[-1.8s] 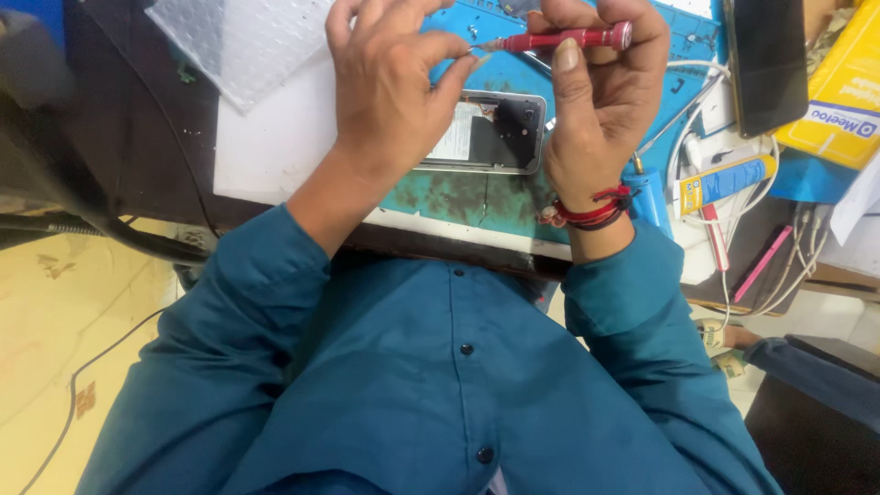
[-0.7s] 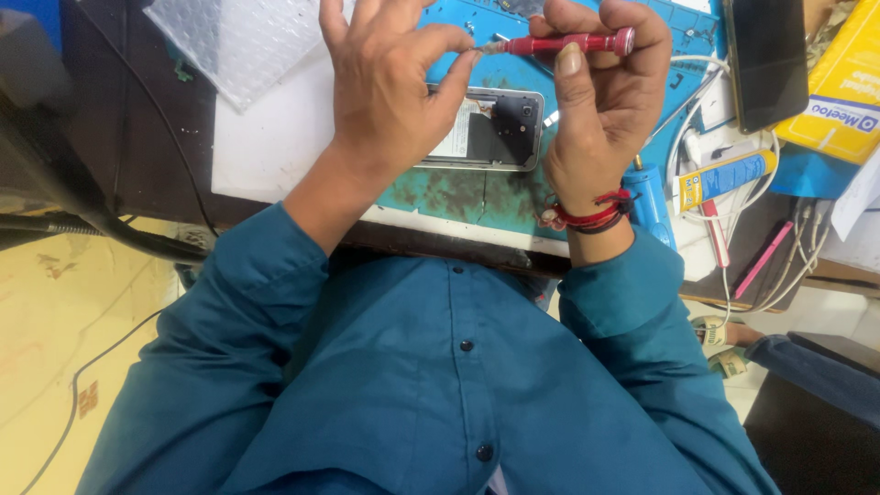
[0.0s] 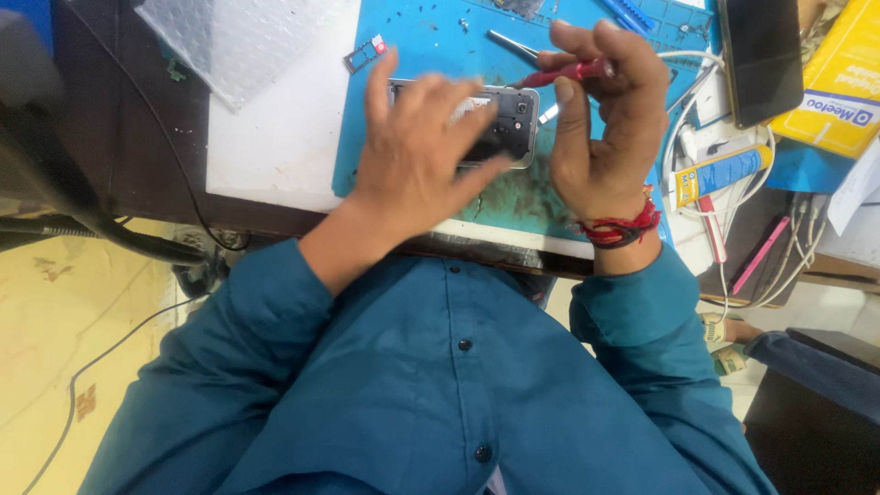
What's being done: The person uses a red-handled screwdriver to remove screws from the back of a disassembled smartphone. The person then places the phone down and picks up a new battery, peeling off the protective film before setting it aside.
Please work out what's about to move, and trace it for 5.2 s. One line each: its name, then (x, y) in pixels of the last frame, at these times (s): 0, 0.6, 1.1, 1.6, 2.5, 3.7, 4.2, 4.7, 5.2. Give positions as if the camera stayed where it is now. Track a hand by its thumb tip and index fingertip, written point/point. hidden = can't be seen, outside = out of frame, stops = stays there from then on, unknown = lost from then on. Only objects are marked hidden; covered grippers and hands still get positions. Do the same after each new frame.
red-handled precision screwdriver: (564, 73) (547, 74) (522, 88) (539, 79) (573, 63) (553, 10) (574, 60) (574, 90) (587, 99)
left hand: (507, 164)/(488, 107) (501, 186)/(488, 148) (500, 184)/(491, 147) (499, 181)/(489, 149) (502, 181)/(492, 148) (489, 110)/(455, 35) (483, 77)/(481, 73) (477, 99)/(471, 98) (486, 105)/(485, 106)
right hand: (566, 83)/(607, 41) (536, 82)/(561, 65) (527, 67)/(584, 69) (506, 96)/(541, 82) (550, 66)/(573, 36) (544, 7)/outside (593, 58)/(631, 18) (565, 89)/(631, 40) (583, 97)/(649, 51)

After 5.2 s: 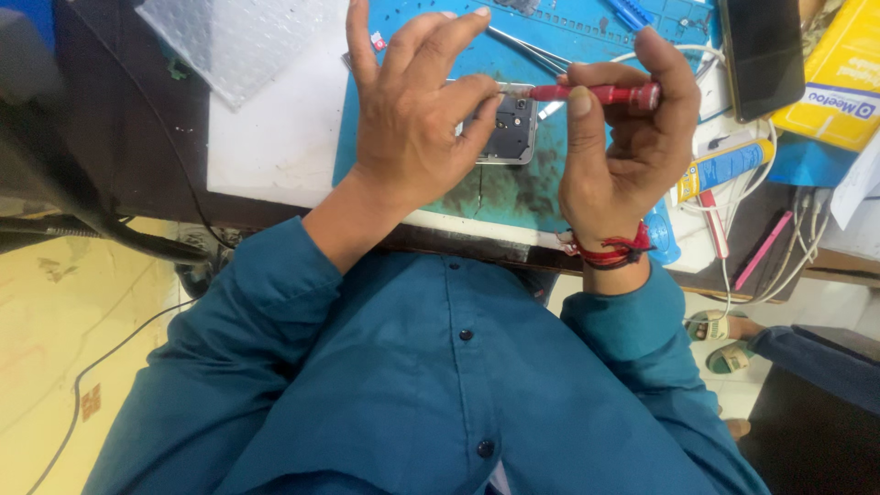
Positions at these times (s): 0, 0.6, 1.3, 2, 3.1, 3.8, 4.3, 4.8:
red-handled precision screwdriver: (583, 94) (573, 103) (571, 79) (548, 83) (575, 13) (542, 48) (559, 68) (559, 67)
left hand: (482, 101)/(481, 101) (493, 111)/(493, 103) (511, 177)/(496, 146) (508, 174)/(500, 146) (506, 174)/(498, 149) (496, 159)/(483, 149) (480, 91)/(477, 69) (458, 99)/(451, 33)
right hand: (580, 91)/(646, 44) (554, 103)/(621, 49) (559, 73)/(583, 42) (563, 64)/(622, 65) (544, 27)/(563, 11) (547, 55)/(587, 21) (586, 75)/(620, 39) (580, 77)/(616, 44)

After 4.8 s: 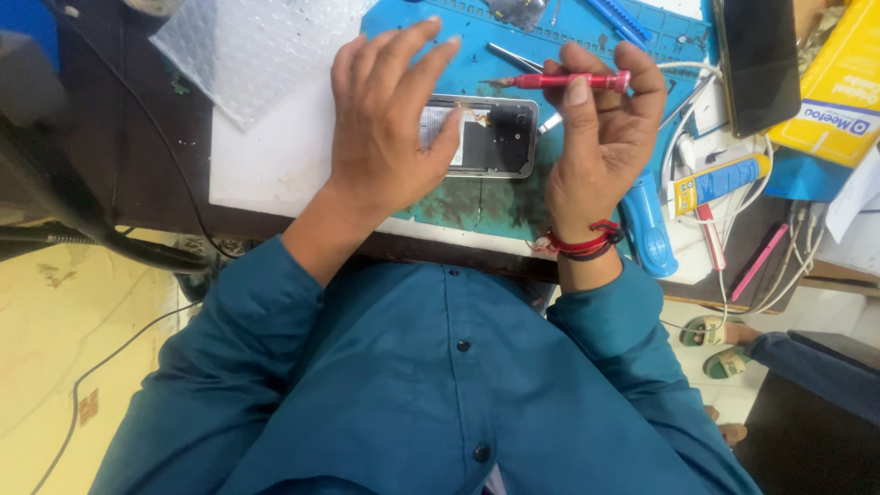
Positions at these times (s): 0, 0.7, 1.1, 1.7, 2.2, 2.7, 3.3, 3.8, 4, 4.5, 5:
red-handled precision screwdriver: (558, 81) (536, 73) (556, 99) (570, 140) (565, 156) (553, 156) (559, 154) (536, 156) (541, 153) (472, 45) (496, 50)
left hand: (458, 111)/(452, 47) (449, 102)/(445, 60) (462, 107)/(457, 96) (500, 151)/(490, 131) (501, 194)/(493, 166) (500, 192)/(495, 166) (499, 190)/(494, 167) (498, 190)/(493, 167) (500, 191)/(494, 167) (502, 192)/(496, 168) (478, 171)/(454, 179)
right hand: (579, 91)/(615, 59) (542, 83)/(578, 49) (575, 106)/(616, 75) (573, 148)/(624, 111) (573, 160)/(592, 121) (560, 154)/(564, 131) (556, 163)/(583, 153) (533, 149)/(582, 156) (547, 133)/(601, 150) (475, 57)/(504, 21) (494, 45)/(525, 12)

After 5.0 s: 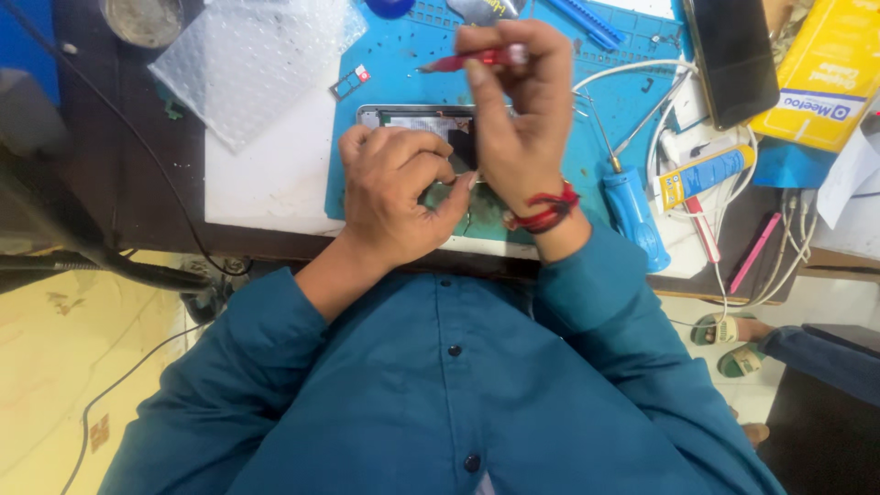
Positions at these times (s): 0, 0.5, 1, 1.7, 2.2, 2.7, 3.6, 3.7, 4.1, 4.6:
red-handled precision screwdriver: (474, 59) (481, 61) (540, 123) (537, 151) (547, 171) (536, 180) (533, 175) (524, 175) (528, 177) (580, 208)
left hand: (468, 178)/(444, 187) (459, 173)/(439, 172) (456, 160)/(439, 123) (457, 168)/(457, 151) (485, 192)/(477, 146) (486, 199)/(480, 169) (484, 192)/(481, 168) (485, 193)/(481, 167) (483, 193)/(480, 168) (442, 195)/(431, 111)
right hand: (473, 55)/(500, 21) (482, 54)/(511, 19) (560, 129)/(592, 98) (544, 162)/(580, 130) (549, 183)/(587, 147) (544, 181)/(546, 159) (527, 190)/(557, 181) (526, 179)/(576, 185) (528, 183)/(568, 188) (618, 170)/(585, 180)

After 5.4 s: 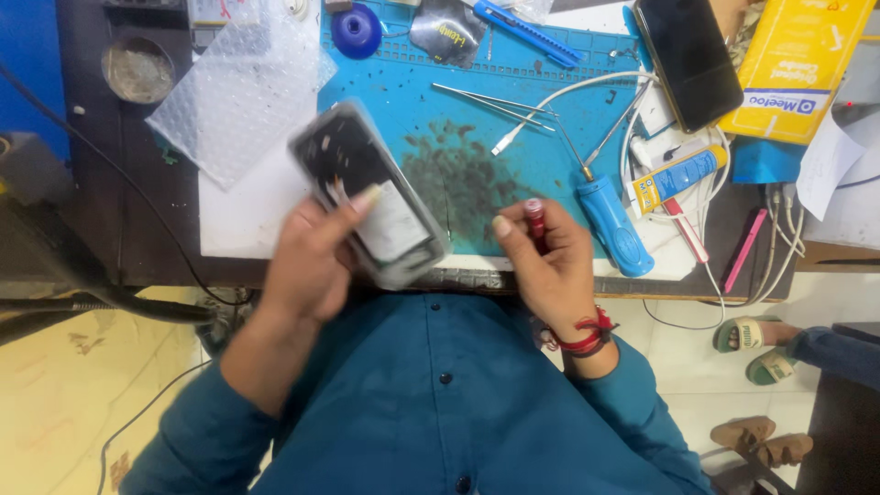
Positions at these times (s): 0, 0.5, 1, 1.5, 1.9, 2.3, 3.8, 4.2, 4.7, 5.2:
red-handled precision screwdriver: (536, 224) (549, 155) (518, 121) (534, 156) (530, 172) (530, 165) (496, 143) (475, 148) (481, 146) (492, 140)
opened smartphone with exposed battery: (369, 194) (409, 180) stops
left hand: (364, 197)/(375, 183) (423, 227)/(415, 182) (432, 225)/(422, 208) (462, 192)/(457, 180) (459, 194)/(454, 185) (478, 213)/(464, 164) (491, 218)/(476, 170) stops
right hand: (501, 225)/(503, 222) (526, 150)/(547, 128) (512, 115)/(546, 82) (555, 151)/(588, 111) (534, 173)/(578, 141) (539, 178)/(571, 136) (494, 149)/(530, 139) (519, 155)/(487, 148) (522, 148)/(501, 141) (508, 138)/(514, 137)

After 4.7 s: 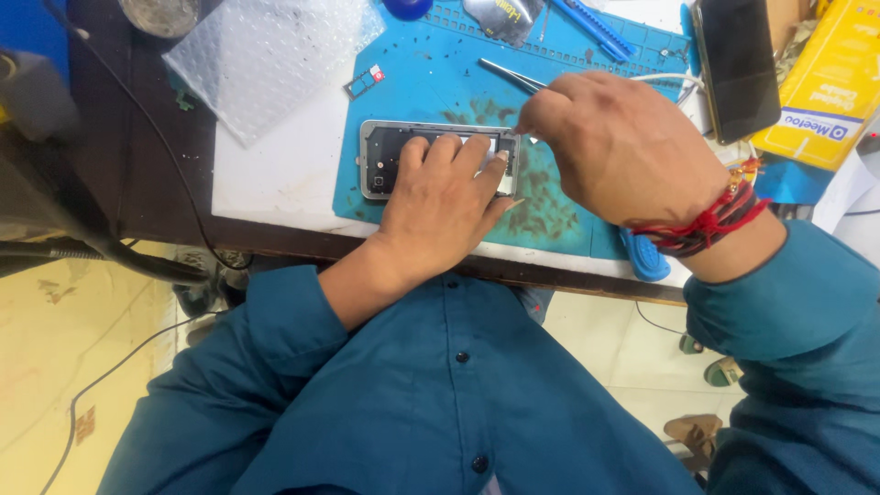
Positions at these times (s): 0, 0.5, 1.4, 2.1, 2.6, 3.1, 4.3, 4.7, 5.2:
red-handled precision screwdriver: (517, 132) (530, 127) (522, 126) (541, 61) (517, 57) (546, 94) (563, 149) (548, 147) (524, 150)
left hand: (509, 206)/(501, 157) (508, 206)/(501, 156) (511, 208)/(502, 157) (511, 206)/(502, 159) (495, 195)/(486, 159) (459, 143)/(445, 115) (503, 203)/(493, 156) (502, 209)/(498, 169) (501, 205)/(499, 165)
right hand: (559, 139)/(539, 130) (547, 127)/(553, 127) (521, 128)/(568, 121) (514, 72)/(528, 49) (505, 55)/(533, 24) (547, 94)/(586, 58) (564, 159)/(598, 118) (546, 151)/(567, 111) (528, 151)/(576, 153)

